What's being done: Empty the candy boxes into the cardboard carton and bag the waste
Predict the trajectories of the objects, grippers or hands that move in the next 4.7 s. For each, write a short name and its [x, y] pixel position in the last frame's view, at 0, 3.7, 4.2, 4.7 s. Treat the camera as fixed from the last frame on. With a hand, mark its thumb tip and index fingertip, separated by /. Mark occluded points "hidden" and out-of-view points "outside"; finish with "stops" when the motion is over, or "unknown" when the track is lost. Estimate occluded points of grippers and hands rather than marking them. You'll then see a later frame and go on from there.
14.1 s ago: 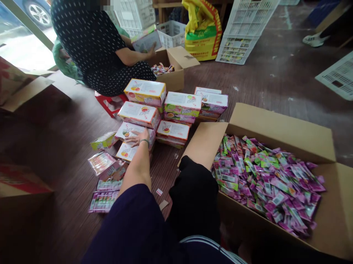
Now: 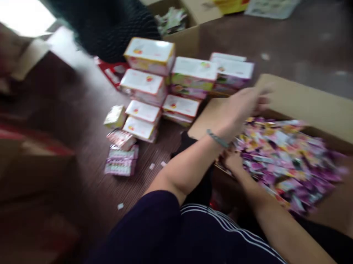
peach-colored grapefruit candy box: [121, 139] [123, 145] [123, 152] [114, 136]

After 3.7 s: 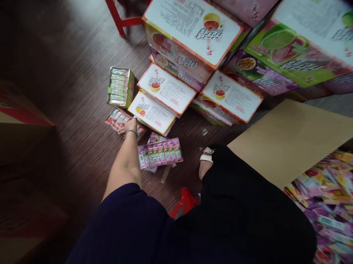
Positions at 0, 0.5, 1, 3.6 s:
peach-colored grapefruit candy box: [122, 123] [120, 132] [104, 137] hidden
left hand: [138, 119]/[125, 122] [130, 137]/[115, 134] [107, 168]/[105, 144] unknown

